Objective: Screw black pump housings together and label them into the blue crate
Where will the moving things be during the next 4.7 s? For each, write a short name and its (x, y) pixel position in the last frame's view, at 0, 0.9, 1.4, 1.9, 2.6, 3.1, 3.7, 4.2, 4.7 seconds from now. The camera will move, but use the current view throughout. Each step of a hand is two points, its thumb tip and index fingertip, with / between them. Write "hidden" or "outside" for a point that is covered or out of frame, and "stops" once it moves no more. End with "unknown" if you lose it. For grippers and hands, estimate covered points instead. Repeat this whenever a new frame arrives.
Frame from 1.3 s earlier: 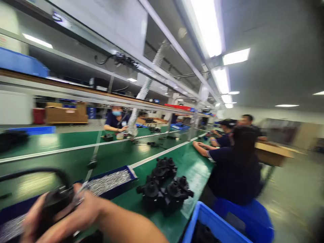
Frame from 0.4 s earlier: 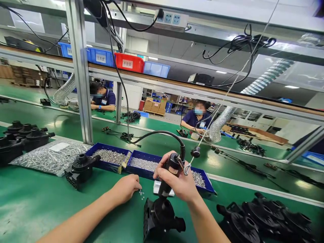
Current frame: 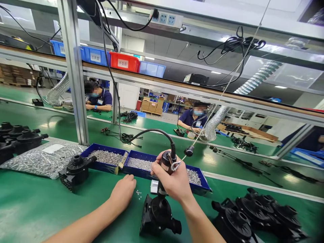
black electric screwdriver: (165, 173) (167, 171) (171, 170) (173, 172) (166, 175) (168, 175) (165, 175) stops
black pump housing: (158, 216) (166, 216) (166, 217) (161, 216) (154, 217) (154, 217) (153, 217) (152, 218) (154, 220)
left hand: (131, 186)/(134, 190) (155, 200)/(142, 211) (149, 210)/(147, 212) (147, 209)/(148, 210) (148, 211)/(149, 211) (149, 210)/(150, 211) (151, 209)/(151, 211) (150, 209)/(151, 209) (151, 203)/(150, 207)
right hand: (152, 162)/(158, 162) (152, 162)/(158, 162) (157, 160)/(162, 163) (165, 161)/(168, 158) (161, 166)/(164, 162) (163, 161)/(166, 160) (157, 167)/(161, 164) (157, 170)/(161, 166) (159, 170)/(161, 164)

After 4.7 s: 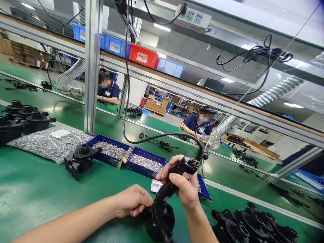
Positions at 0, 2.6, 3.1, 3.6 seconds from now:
black electric screwdriver: (176, 180) hidden hidden (198, 190)

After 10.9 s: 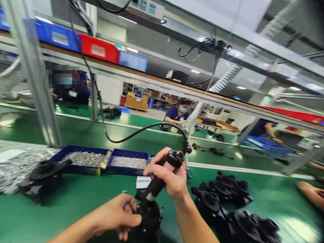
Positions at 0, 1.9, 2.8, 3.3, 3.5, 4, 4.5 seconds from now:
black electric screwdriver: (162, 175) hidden hidden (147, 175) (157, 173) (166, 166) (162, 165)
black pump housing: (147, 221) hidden hidden (146, 219) (148, 220) (142, 202) (147, 201)

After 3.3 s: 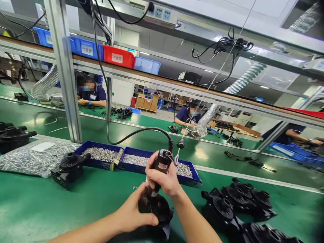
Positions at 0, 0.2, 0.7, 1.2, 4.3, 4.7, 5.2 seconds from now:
black electric screwdriver: (159, 173) (169, 171) (178, 166) (174, 165) (213, 184) (224, 183) (215, 181)
black pump housing: (157, 215) (159, 216) (146, 197) (144, 197) (202, 200) stops
black pump housing: (70, 169) (70, 169) (70, 169) (70, 169) (70, 169) (68, 168) (129, 209)
left hand: (159, 226)/(157, 188) outside/(153, 183) (145, 213)/(148, 179) (149, 209)/(148, 180) unknown
right hand: (147, 174)/(151, 166) (159, 166)/(163, 160) (167, 166)/(168, 159) (165, 167)/(164, 160) (193, 177)/(202, 172) (193, 168)/(195, 165) (187, 168)/(189, 168)

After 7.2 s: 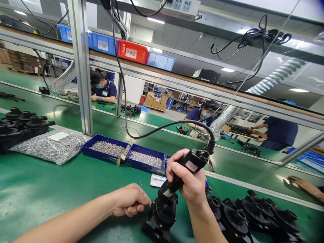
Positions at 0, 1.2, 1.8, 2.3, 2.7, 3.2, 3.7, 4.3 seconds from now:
black electric screwdriver: (182, 173) (176, 180) (164, 173) (168, 174) (169, 174) (167, 173) stops
black pump housing: (162, 216) (163, 216) (160, 209) (159, 210) (160, 208) (160, 209) (160, 209) (157, 211)
left hand: (149, 207)/(150, 206) (163, 216)/(151, 207) (158, 207)/(148, 200) (158, 205)/(148, 201) (160, 205)/(146, 202) (159, 205)/(147, 201) (160, 208)/(149, 202) (143, 184)/(143, 186)
right hand: (172, 163)/(176, 160) (165, 183)/(166, 173) (176, 171)/(160, 153) (169, 168)/(164, 154) (175, 167)/(164, 155) (173, 165)/(163, 154) (157, 161)/(160, 156) (158, 160)/(162, 156)

